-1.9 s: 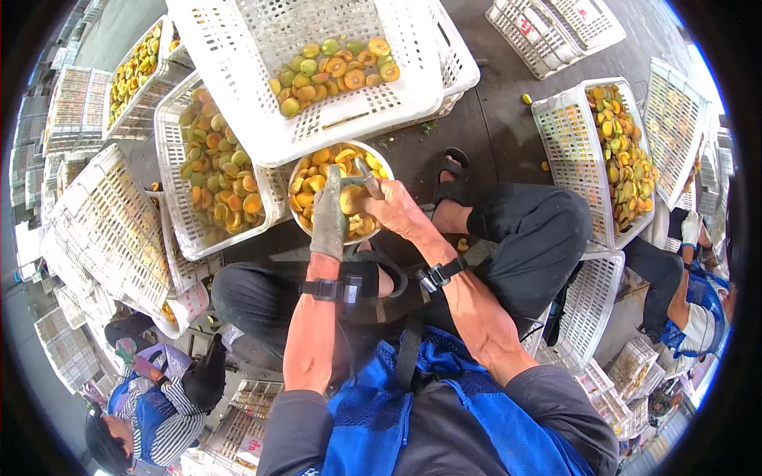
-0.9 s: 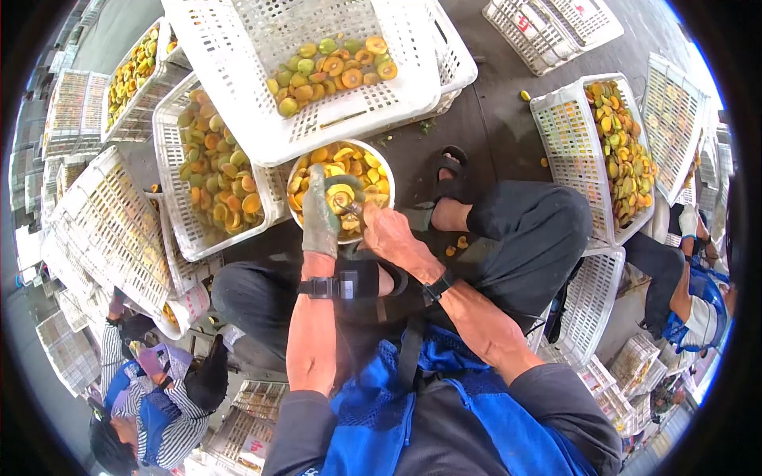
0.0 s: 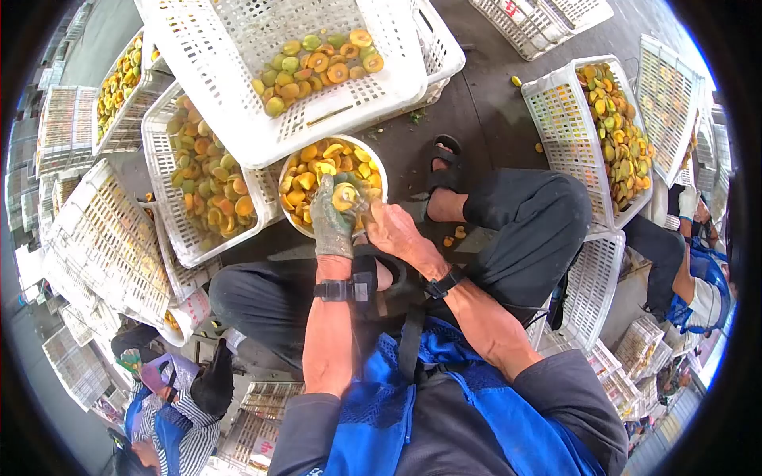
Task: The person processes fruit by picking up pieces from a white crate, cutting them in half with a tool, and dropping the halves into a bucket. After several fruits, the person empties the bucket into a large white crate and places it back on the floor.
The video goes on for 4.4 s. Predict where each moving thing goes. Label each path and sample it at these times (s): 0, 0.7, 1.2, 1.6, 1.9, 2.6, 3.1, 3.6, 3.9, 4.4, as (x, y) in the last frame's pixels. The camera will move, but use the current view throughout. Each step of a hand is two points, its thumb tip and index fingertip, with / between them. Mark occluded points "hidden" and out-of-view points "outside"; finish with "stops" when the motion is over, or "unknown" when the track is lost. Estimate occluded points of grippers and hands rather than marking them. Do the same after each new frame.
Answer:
metal pitting knife: (362, 207) (346, 211) (341, 223) (342, 219) (342, 219) (395, 165) (388, 167) (376, 170) (383, 166) (379, 174)
yellow peach half: (344, 196) (334, 194) (338, 201) (310, 201) (316, 199) hidden hidden hidden hidden hidden
left hand: (332, 181)/(338, 175) (318, 176)/(334, 177) (332, 172)/(343, 186) (289, 183)/(304, 178) (297, 182)/(314, 177) (232, 185)/(233, 183) (346, 177)/(347, 164) (340, 177)/(341, 170) (337, 178)/(334, 166) (350, 177)/(342, 167)
right hand: (370, 220)/(375, 212) (352, 231)/(350, 229) (336, 246)/(343, 249) (338, 245)/(344, 242) (338, 245)/(343, 240) (379, 182)/(383, 184) (373, 184)/(381, 189) (367, 188)/(366, 191) (372, 181)/(374, 185) (368, 187)/(369, 187)

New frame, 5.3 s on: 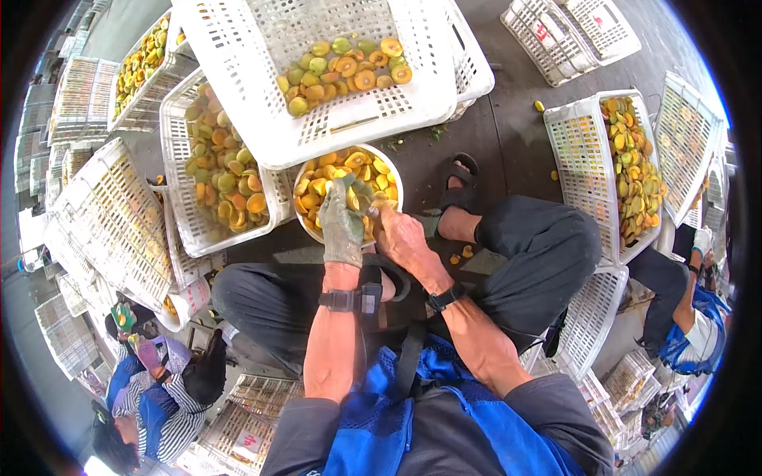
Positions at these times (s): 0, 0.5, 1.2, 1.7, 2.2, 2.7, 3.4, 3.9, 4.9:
metal pitting knife: (373, 213) (368, 217) (359, 227) (360, 226) (362, 207) (377, 186) (426, 170) (412, 180) (361, 234)
yellow peach half: (355, 200) (355, 207) (346, 208) (341, 208) (343, 204) (353, 206) hidden hidden hidden
yellow peach half: hidden hidden hidden hidden hidden hidden hidden (375, 197) (346, 222)
left hand: (335, 183)/(352, 177) (332, 187)/(354, 182) (342, 181)/(355, 189) (312, 179)/(328, 176) (305, 175)/(320, 172) (308, 180)/(322, 175) (342, 196)/(335, 185) (374, 195)/(373, 186) (319, 188)/(340, 200)
right hand: (378, 225)/(384, 213) (375, 233)/(381, 228) (358, 247)/(361, 245) (354, 244)/(362, 247) (349, 219)/(356, 219) (361, 201)/(355, 205) (409, 179)/(405, 184) (397, 196)/(396, 202) (366, 250)/(371, 248)

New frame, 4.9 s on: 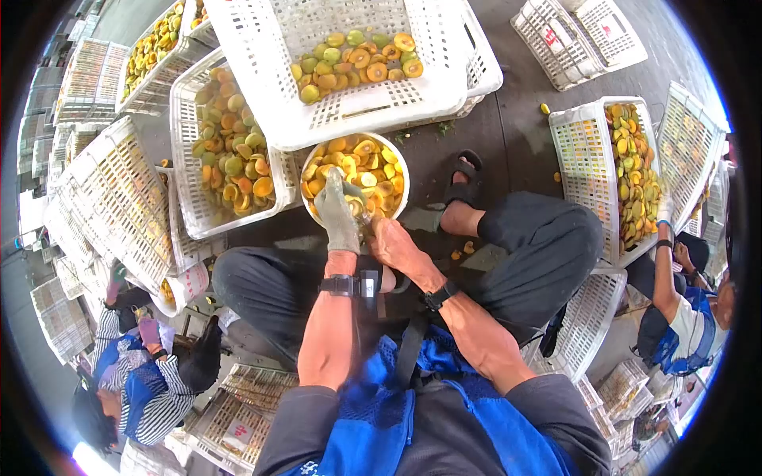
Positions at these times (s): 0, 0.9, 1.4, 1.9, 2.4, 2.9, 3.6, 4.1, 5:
metal pitting knife: (367, 220) (356, 212) (356, 223) (357, 217) (371, 210) (411, 182) (401, 189) (408, 183) (408, 174)
yellow peach half: (354, 206) (343, 194) (346, 204) (351, 200) (320, 184) hidden hidden hidden hidden
left hand: (328, 171)/(349, 185) (315, 164)/(346, 174) (322, 168)/(351, 189) (339, 152)/(360, 188) (292, 148)/(327, 164) (280, 165)/(276, 162) (358, 207)/(354, 194) (344, 176)/(331, 157) (374, 193)/(376, 178)
right hand: (371, 236)/(376, 235) (350, 228)/(351, 227) (353, 237)/(358, 240) (348, 241)/(357, 243) (360, 233)/(369, 232) (393, 197)/(404, 204) (388, 206)/(394, 212) (397, 199)/(395, 207) (392, 185)/(389, 193)

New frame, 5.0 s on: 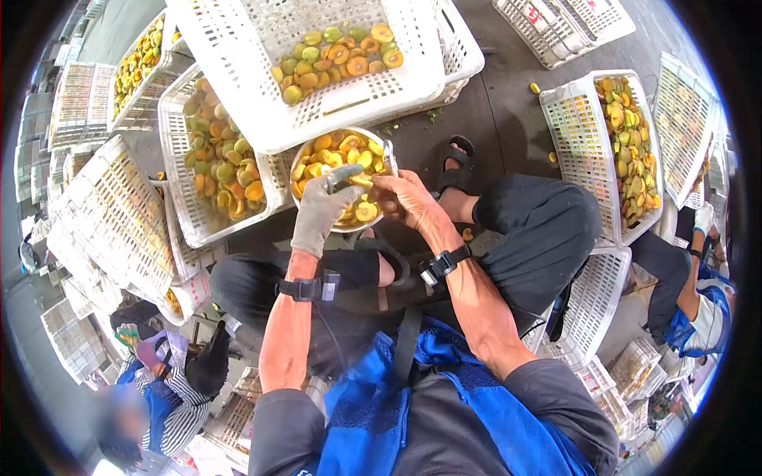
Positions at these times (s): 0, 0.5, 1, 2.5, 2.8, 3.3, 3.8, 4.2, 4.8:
metal pitting knife: (392, 165) (376, 176) (357, 214) (381, 187) (376, 188) (367, 183) (355, 221) (354, 215) (372, 181)
yellow peach half: (361, 180) (353, 182) (344, 199) hidden hidden hidden hidden hidden hidden
yellow peach half: hidden hidden hidden hidden (334, 201) (346, 195) (340, 208) (340, 197) (353, 194)
left hand: (359, 188)/(360, 173) (328, 164)/(346, 158) (326, 173)/(342, 178) (339, 205)/(328, 194) (335, 198)/(331, 190) (324, 174)/(334, 168) (317, 179)/(335, 184) (324, 168)/(341, 182) (341, 177)/(352, 172)
right hand: (376, 178)/(375, 186) (362, 189)/(365, 194) (362, 231)/(362, 229) (366, 203)/(374, 211) (366, 203)/(374, 211) (350, 200)/(352, 206) (363, 232)/(369, 233) (354, 226)/(363, 228) (365, 195)/(366, 194)

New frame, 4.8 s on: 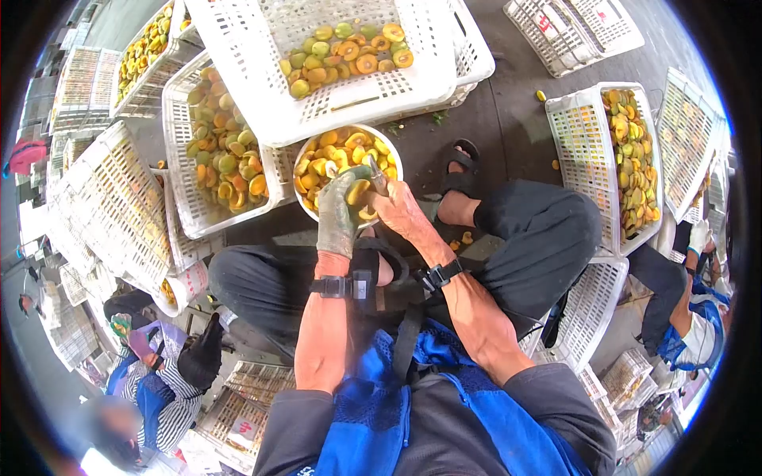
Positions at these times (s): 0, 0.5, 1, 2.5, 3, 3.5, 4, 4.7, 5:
metal pitting knife: (377, 180) (369, 202) (368, 209) (399, 173) (390, 181) (372, 207) (359, 218) (369, 190) (365, 199)
left hand: (346, 173)/(358, 170) (329, 166)/(346, 165) (331, 170)/(348, 167) (377, 210)/(366, 202) (370, 204)/(369, 193) (326, 180)/(333, 174) (340, 165)/(354, 187) (348, 176)/(349, 166) (352, 176)/(366, 178)
right hand: (370, 193)/(370, 192) (377, 219)/(383, 214) (374, 222)/(375, 215) (384, 188)/(391, 196) (374, 194)/(379, 203) (370, 217)/(379, 217) (359, 234)/(359, 235) (359, 208)/(360, 208) (370, 207)/(376, 200)

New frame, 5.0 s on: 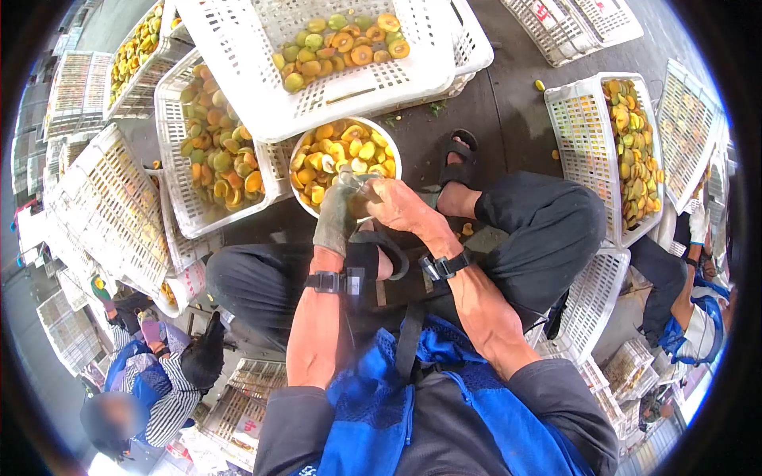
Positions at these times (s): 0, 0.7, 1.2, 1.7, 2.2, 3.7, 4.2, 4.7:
metal pitting knife: (363, 193) (367, 202) (355, 207) (350, 203) (357, 203) (385, 185) (399, 170) (388, 166)
yellow peach half: (355, 189) (356, 187) (342, 193) (337, 191) (340, 190) hidden hidden hidden
yellow peach half: hidden hidden hidden hidden hidden hidden (340, 184) (358, 185)
left hand: (349, 170)/(364, 172) (336, 164)/(354, 167) (326, 157)/(352, 175) (312, 158)/(345, 171) (309, 167)/(336, 173) (324, 172)/(319, 167) (354, 185)/(347, 180) (338, 165)/(353, 164)
right hand: (368, 201)/(375, 194) (373, 219)/(377, 219) (357, 225)/(353, 221) (360, 219)/(362, 217) (356, 222)/(361, 217) (376, 206)/(388, 210) (382, 185)/(388, 196) (364, 183)/(371, 190)

